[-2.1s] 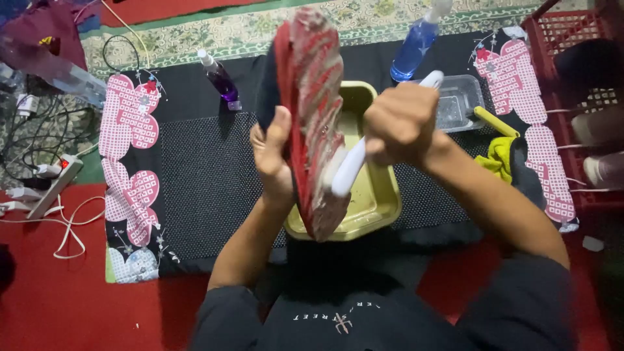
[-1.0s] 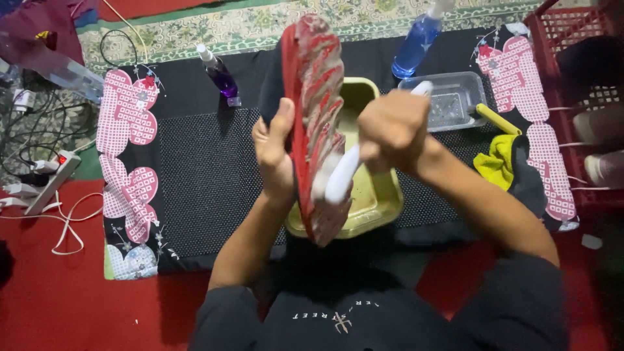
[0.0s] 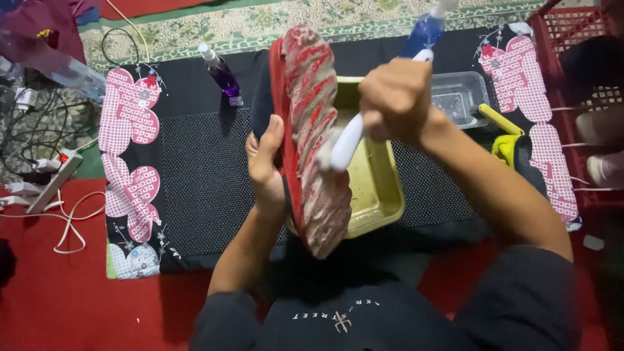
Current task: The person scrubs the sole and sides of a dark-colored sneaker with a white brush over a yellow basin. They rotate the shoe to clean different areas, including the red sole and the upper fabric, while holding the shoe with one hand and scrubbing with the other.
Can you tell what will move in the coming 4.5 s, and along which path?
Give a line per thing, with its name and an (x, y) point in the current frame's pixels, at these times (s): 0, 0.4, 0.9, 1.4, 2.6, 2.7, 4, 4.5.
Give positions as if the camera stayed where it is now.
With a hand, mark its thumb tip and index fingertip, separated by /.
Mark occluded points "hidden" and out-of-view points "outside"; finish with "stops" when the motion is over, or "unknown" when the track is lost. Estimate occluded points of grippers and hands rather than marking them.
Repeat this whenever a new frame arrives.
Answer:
dark sneaker with red sole: (305, 139) (305, 144) (308, 150) (305, 150) (307, 166) (306, 171) (308, 177) (314, 178)
white scrubbing brush: (372, 115) (374, 109) (377, 98) (365, 129) (358, 103) (363, 99) (390, 57) (374, 61)
left hand: (279, 120)/(303, 116) (281, 125)/(300, 140) (285, 131)/(310, 124) (287, 136)/(297, 159) (278, 140)/(296, 150) (275, 146)/(290, 151) (292, 148)/(282, 180) (299, 144)/(316, 144)
right hand: (371, 121)/(378, 113) (369, 103)/(379, 107) (366, 103)/(386, 100) (354, 138)/(370, 129) (349, 96)/(369, 99) (350, 120)/(367, 100) (390, 37)/(405, 54) (370, 43)/(388, 54)

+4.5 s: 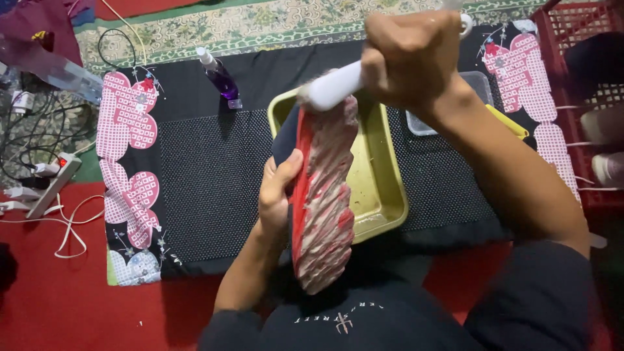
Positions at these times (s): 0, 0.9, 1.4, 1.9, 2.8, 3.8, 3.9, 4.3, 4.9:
dark sneaker with red sole: (317, 187) (292, 192) (292, 192) (307, 181) (294, 172) (294, 152) (284, 154) (282, 151) (268, 136)
white scrubbing brush: (378, 65) (368, 94) (376, 94) (351, 130) (362, 107) (340, 149) (353, 127) (360, 127) (341, 156)
left hand: (301, 153)/(318, 153) (260, 154)/(284, 154) (261, 158)/(273, 156) (264, 148)/(274, 142) (262, 130)/(284, 136) (266, 108)/(280, 120) (255, 108)/(272, 111) (253, 105)/(269, 92) (237, 88)/(249, 89)
right hand: (374, 46)/(392, 57) (361, 76)/(373, 88) (364, 77)/(379, 89) (338, 113)/(354, 124) (351, 93)/(365, 105) (322, 148)/(340, 140) (341, 136)/(356, 123) (350, 133)/(368, 118) (330, 155)/(349, 150)

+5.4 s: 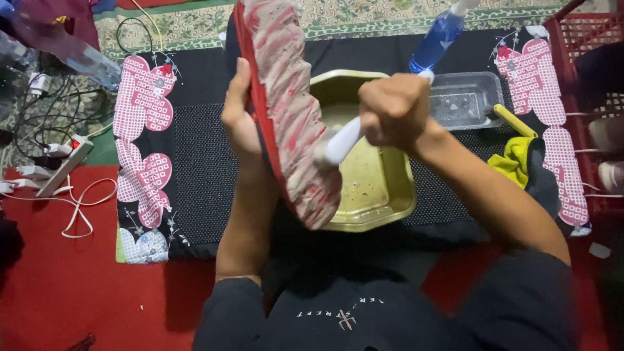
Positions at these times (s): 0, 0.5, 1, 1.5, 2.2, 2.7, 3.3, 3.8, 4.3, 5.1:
dark sneaker with red sole: (285, 110) (282, 102) (278, 93) (275, 98) (267, 92) (277, 95) (368, 88) (393, 114) (370, 146) (370, 110)
white scrubbing brush: (371, 120) (369, 134) (371, 145) (386, 127) (392, 134) (388, 160) (566, 98) (540, 115) (522, 128) (539, 174)
left hand: (242, 61)/(278, 47) (238, 54)/(278, 43) (235, 46)/(265, 29) (221, 43)/(257, 23) (210, 38)/(242, 18) (219, 29)/(252, 22) (293, 77)/(291, 88) (336, 114)/(357, 104) (320, 137)/(351, 129) (347, 121)/(335, 96)
right hand: (366, 108)/(378, 118) (363, 122)/(375, 133) (360, 137)/(375, 146) (381, 117)/(393, 127) (381, 138)/(400, 135) (387, 142)/(402, 157) (593, 106)/(536, 112) (544, 110)/(538, 126) (519, 138)/(526, 132) (543, 184)/(535, 181)

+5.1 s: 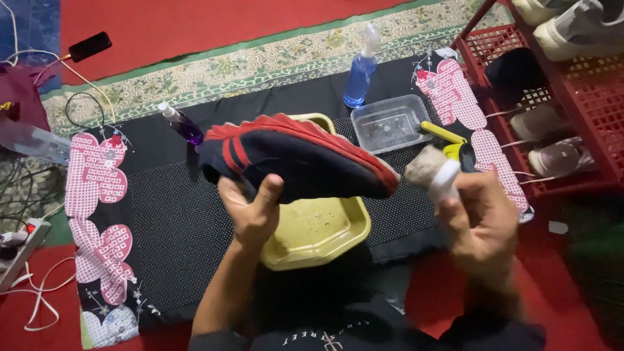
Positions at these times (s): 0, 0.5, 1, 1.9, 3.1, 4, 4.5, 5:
dark sneaker with red sole: (297, 159) (258, 155) (237, 162) (209, 190) (211, 184) (242, 186) (246, 178) (267, 183)
white scrubbing brush: (446, 190) (399, 192) (381, 187) (360, 190) (349, 190) (333, 181) (335, 181) (314, 160)
left hand: (277, 174)/(265, 152) (258, 168)/(222, 148) (237, 180)/(202, 168) (243, 199)/(247, 199) (277, 210)/(260, 203) (293, 202)/(303, 197) (283, 214)/(291, 210) (286, 209)/(287, 211)
right hand: (448, 200)/(447, 196) (400, 204)/(398, 190) (384, 197)/(381, 188) (357, 197)/(363, 196) (349, 196)/(356, 197) (336, 189)/(345, 188) (344, 188)/(353, 184) (318, 167)/(332, 167)

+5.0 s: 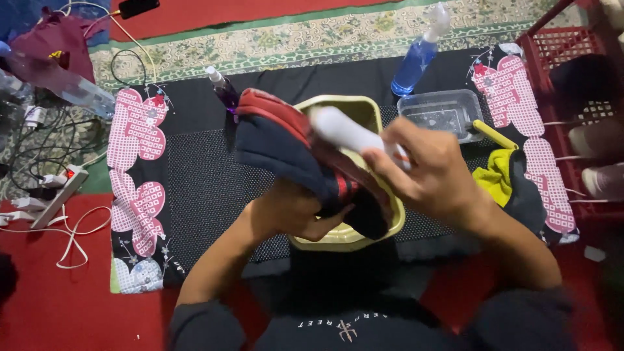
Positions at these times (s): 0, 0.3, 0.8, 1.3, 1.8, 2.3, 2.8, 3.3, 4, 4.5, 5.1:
dark sneaker with red sole: (307, 161) (310, 155) (310, 193) (306, 207) (309, 222) (306, 226) (312, 216) (312, 210) (316, 222) (324, 211) (326, 193)
white scrubbing brush: (366, 142) (381, 119) (444, 88) (406, 120) (419, 110) (435, 97) (405, 132) (401, 138) (420, 117) (447, 88) (412, 132)
left hand: (323, 190)/(323, 192) (316, 189)/(309, 190) (306, 187)/(285, 189) (312, 192)/(292, 187) (316, 211)/(296, 198) (308, 216)/(284, 209) (326, 200)/(301, 202) (321, 199)/(304, 201) (327, 213)/(298, 199) (330, 206)/(304, 193) (333, 177)/(313, 185)
right hand: (369, 151)/(384, 153) (377, 127)/(399, 125) (431, 75)/(449, 93) (384, 119)/(406, 121) (401, 128)/(421, 112) (423, 89)/(439, 95) (388, 155)/(404, 135) (390, 166)/(396, 133) (404, 136)/(422, 120) (436, 72)/(457, 87) (393, 167)/(404, 137)

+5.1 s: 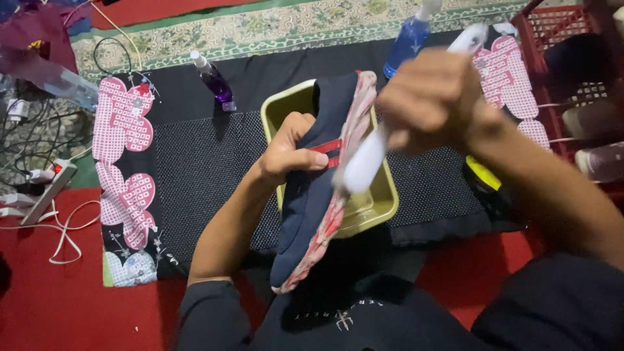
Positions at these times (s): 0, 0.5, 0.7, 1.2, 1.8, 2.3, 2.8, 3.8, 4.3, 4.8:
dark sneaker with red sole: (322, 178) (323, 166) (325, 160) (327, 145) (332, 153) (333, 191) (310, 182) (341, 90) (365, 96) (352, 95)
white scrubbing brush: (409, 112) (411, 124) (410, 141) (419, 136) (442, 105) (445, 112) (451, 72) (490, 81) (505, 77) (449, 162)
left hand: (329, 161)/(308, 171) (328, 141)/(307, 148) (331, 128)/(306, 140) (327, 105)/(294, 112) (335, 115)/(304, 123) (335, 168)/(311, 175) (300, 142)/(334, 107) (293, 97)/(324, 85) (328, 112)/(338, 88) (329, 91)/(333, 88)
right hand: (391, 149)/(401, 119) (385, 140)/(406, 128) (363, 168)/(389, 139) (368, 143)/(401, 149) (405, 109)/(438, 110) (412, 142)/(434, 116) (448, 81)/(461, 64) (501, 90)/(471, 111) (514, 84)/(489, 96) (449, 170)/(455, 170)

